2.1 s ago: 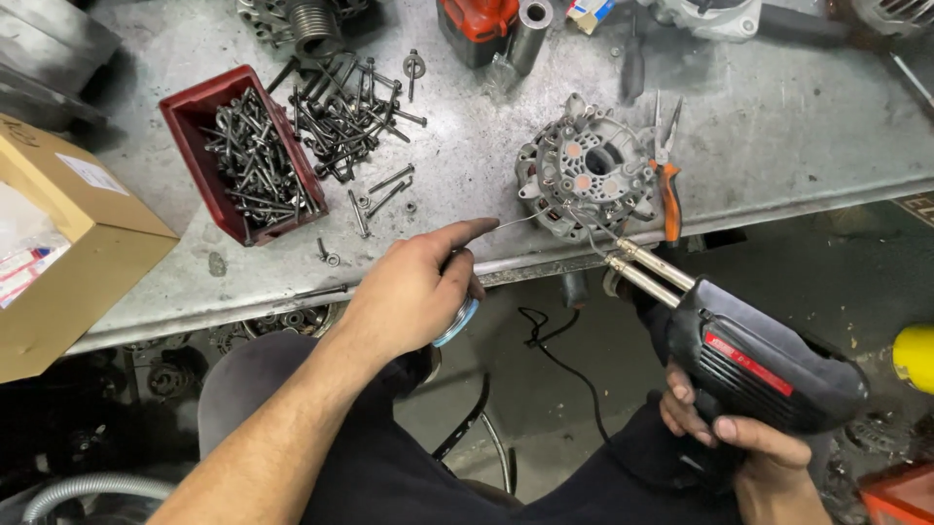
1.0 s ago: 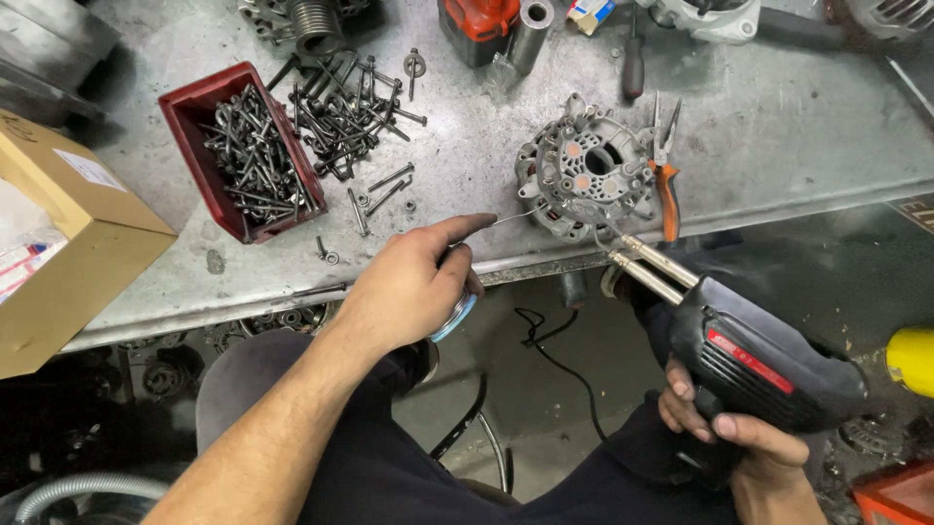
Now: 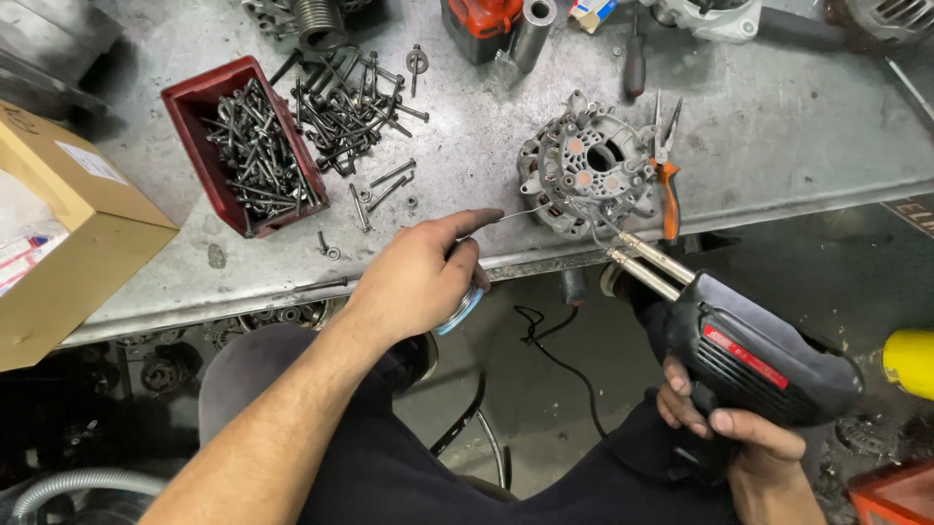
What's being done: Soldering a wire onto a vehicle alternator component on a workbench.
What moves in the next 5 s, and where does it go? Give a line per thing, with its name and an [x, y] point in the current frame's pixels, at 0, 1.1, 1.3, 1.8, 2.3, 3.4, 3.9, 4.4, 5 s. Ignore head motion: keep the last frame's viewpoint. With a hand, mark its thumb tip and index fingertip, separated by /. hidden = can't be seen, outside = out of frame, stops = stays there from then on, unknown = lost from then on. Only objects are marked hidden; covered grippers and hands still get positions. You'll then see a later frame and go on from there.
black soldering gun: [749, 359] [785, 364] [805, 360] [804, 376] [790, 373] [811, 352] [772, 180] [824, 221] [778, 378]
blue spool of solder wire: [461, 308] [455, 289] [456, 282] [465, 292] [463, 283] [510, 260] [512, 283] [497, 275] [462, 279]
left hand: [465, 253]/[494, 217] [461, 232]/[481, 206] [471, 217]/[473, 227] [492, 218]/[488, 268] [471, 216]/[489, 190] [503, 198]/[518, 198] [501, 220]/[524, 221] [518, 205]/[534, 229] [474, 218]/[511, 195]
right hand: [724, 422]/[694, 315] [760, 435]/[709, 343] [781, 432]/[722, 354] [791, 439]/[733, 335] [777, 445]/[723, 343] [738, 393]/[737, 304] [684, 239]/[700, 150] [731, 290]/[760, 169] [766, 446]/[718, 337]

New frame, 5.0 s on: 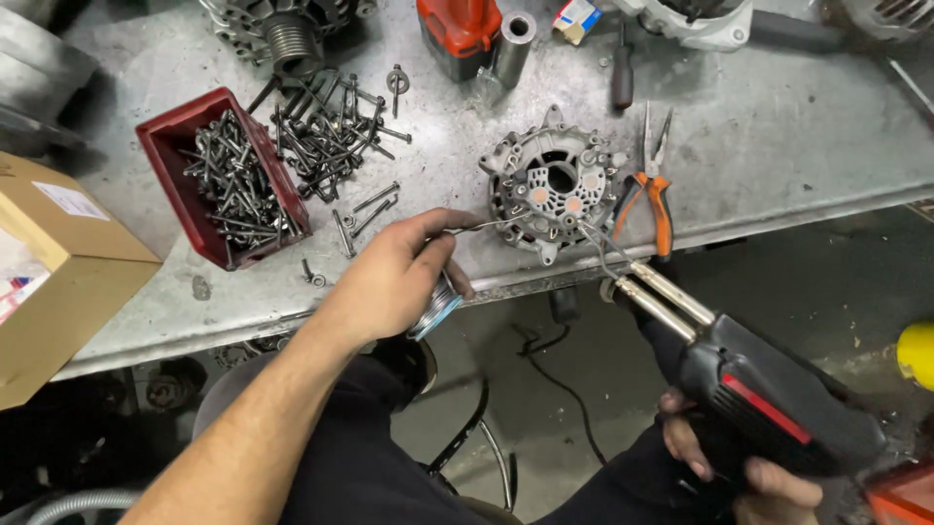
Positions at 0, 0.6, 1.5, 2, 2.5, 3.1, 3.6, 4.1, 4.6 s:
black soldering gun: [766, 403] [739, 402] [731, 399] [742, 403] [730, 398] stops
right hand: [755, 478]/[705, 358] [718, 467]/[681, 357] [713, 469]/[680, 355] [722, 473]/[684, 355] [712, 471]/[677, 359] [711, 470]/[675, 349] [714, 473]/[679, 358] stops

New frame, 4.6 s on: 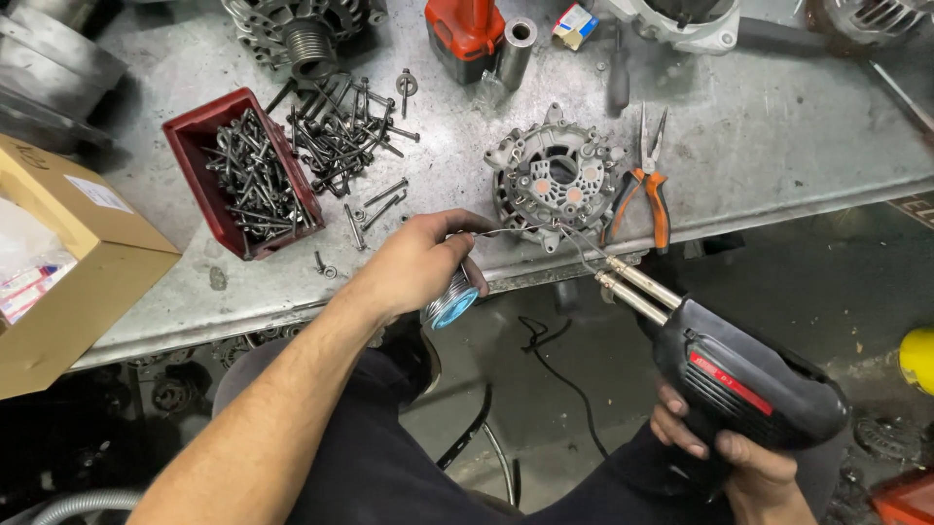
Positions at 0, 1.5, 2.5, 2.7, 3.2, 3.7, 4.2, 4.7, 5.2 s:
black soldering gun: [734, 379] [731, 379] [731, 379] [730, 377] [732, 377] [728, 377] [728, 377] [726, 377] [715, 382]
right hand: [719, 448]/[685, 344] [716, 446]/[682, 342] [719, 448]/[684, 341] [714, 447]/[679, 342] [718, 445]/[682, 339] [714, 445]/[677, 337] [715, 446]/[683, 338] [714, 446]/[680, 341] [687, 455]/[667, 350]

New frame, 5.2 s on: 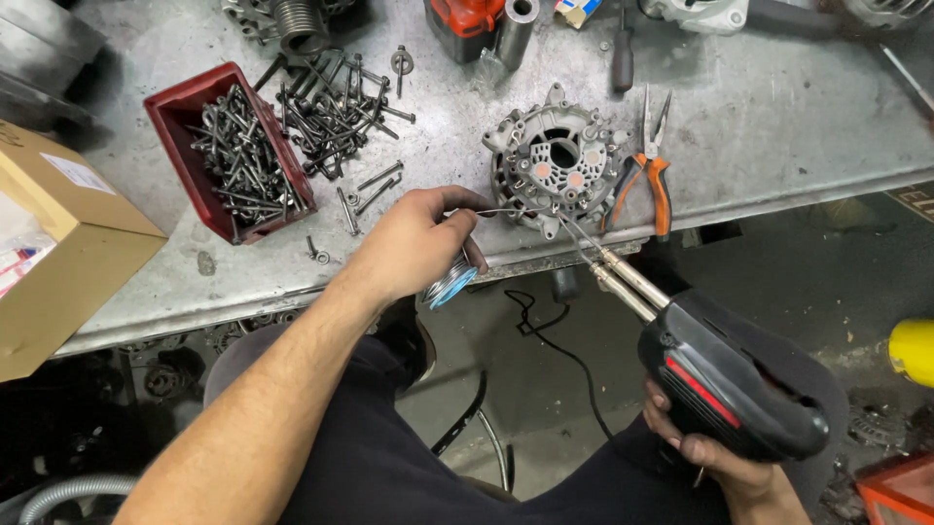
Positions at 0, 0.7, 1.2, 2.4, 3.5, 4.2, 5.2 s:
black soldering gun: [718, 376] [716, 379] [707, 386] [682, 395] [662, 402] [693, 389] [696, 395]
right hand: [686, 449]/[669, 342] [686, 451]/[671, 344] [675, 457]/[666, 352] [647, 467]/[645, 385] [624, 449]/[665, 337] [670, 442]/[663, 357] [722, 436]/[698, 329]

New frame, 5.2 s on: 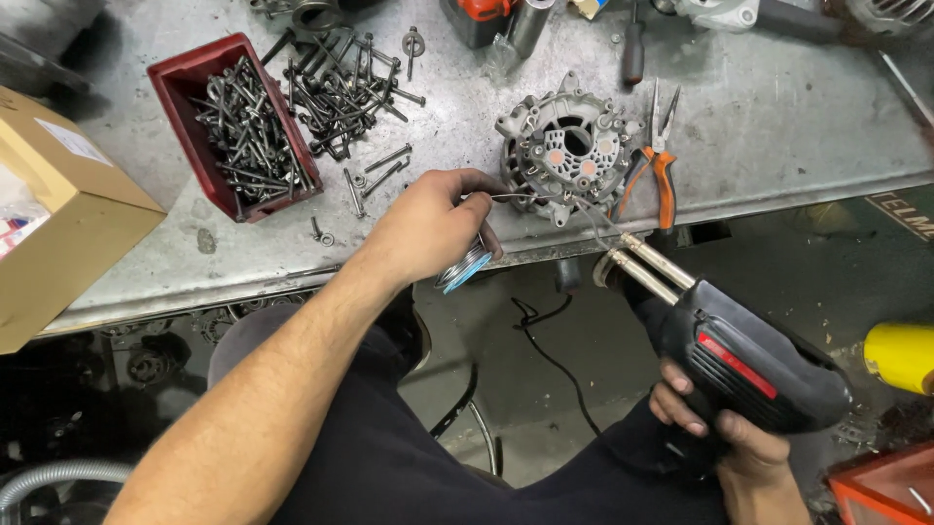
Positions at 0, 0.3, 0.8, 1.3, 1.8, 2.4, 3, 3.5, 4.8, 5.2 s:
black soldering gun: [741, 360] [867, 321] [812, 131] [797, 141] [797, 141] [797, 141] [797, 141] [797, 141] [933, 259] [799, 369]
blue spool of solder wire: [466, 265] [464, 256] [460, 238] [462, 238] [460, 234] [458, 231] [455, 231] [450, 233] stops
dark power plug with cord: [568, 274] [568, 274] [568, 274] [568, 274] [586, 266] [526, 289] [523, 279] [511, 270] stops
left hand: [478, 204]/[505, 195] [479, 193]/[508, 186] [472, 167]/[499, 161] [472, 168]/[500, 161] [472, 162]/[499, 152] [474, 164]/[501, 154] [469, 166]/[496, 157] [470, 163]/[495, 152] [469, 162]/[493, 160] [471, 170]/[488, 172]
right hand: [724, 424]/[701, 322] [771, 356]/[789, 260] [762, 188]/[832, 113] [743, 197]/[828, 150] [572, 268]/[592, 261] [519, 307]/[528, 313] [514, 282]/[517, 293] [666, 219]/[693, 218] [804, 331]/[786, 243] [717, 418]/[695, 361]

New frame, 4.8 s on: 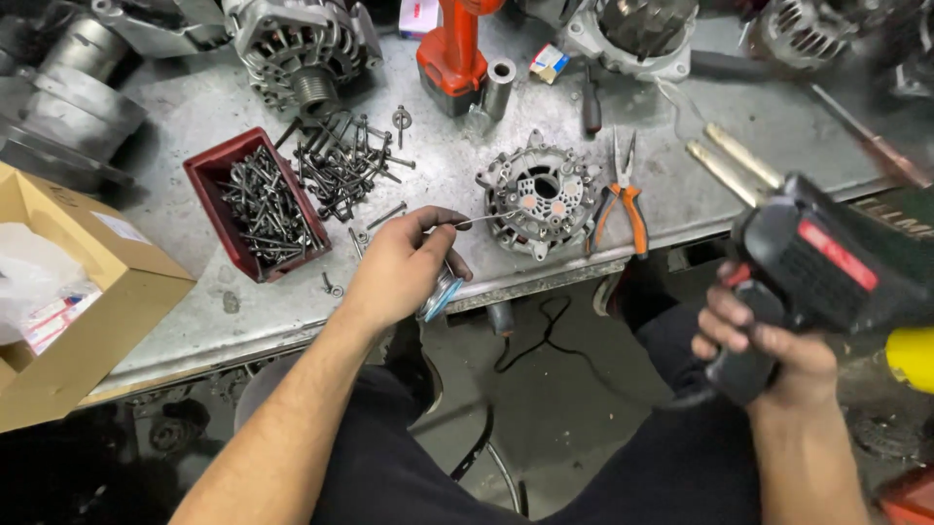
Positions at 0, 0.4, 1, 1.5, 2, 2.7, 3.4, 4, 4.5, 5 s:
black soldering gun: [810, 270] [748, 375] [680, 389] [707, 387] [724, 180] [697, 172] [697, 172] [697, 172] [697, 172] [737, 170]
dark power plug with cord: [501, 318] [501, 318] [501, 318] [501, 318] [501, 318] [501, 318] [484, 340] [485, 329] [477, 326] [477, 326]
left hand: [446, 233]/[468, 228] [450, 239]/[466, 237] [462, 251]/[463, 258] [462, 250]/[463, 257] [450, 239]/[449, 240] [438, 235]/[445, 239] [443, 236]/[451, 237] [451, 241]/[458, 241] [459, 236]/[465, 237] [452, 228]/[460, 233]
right hand: [755, 342]/[727, 266] [708, 434]/[680, 382] [637, 446]/[636, 422] [657, 440]/[653, 405] [716, 230]/[744, 201] [651, 253]/[675, 238] [490, 358]/[492, 360] [486, 332]/[485, 337] [529, 318]/[542, 304] [720, 224]/[760, 202]

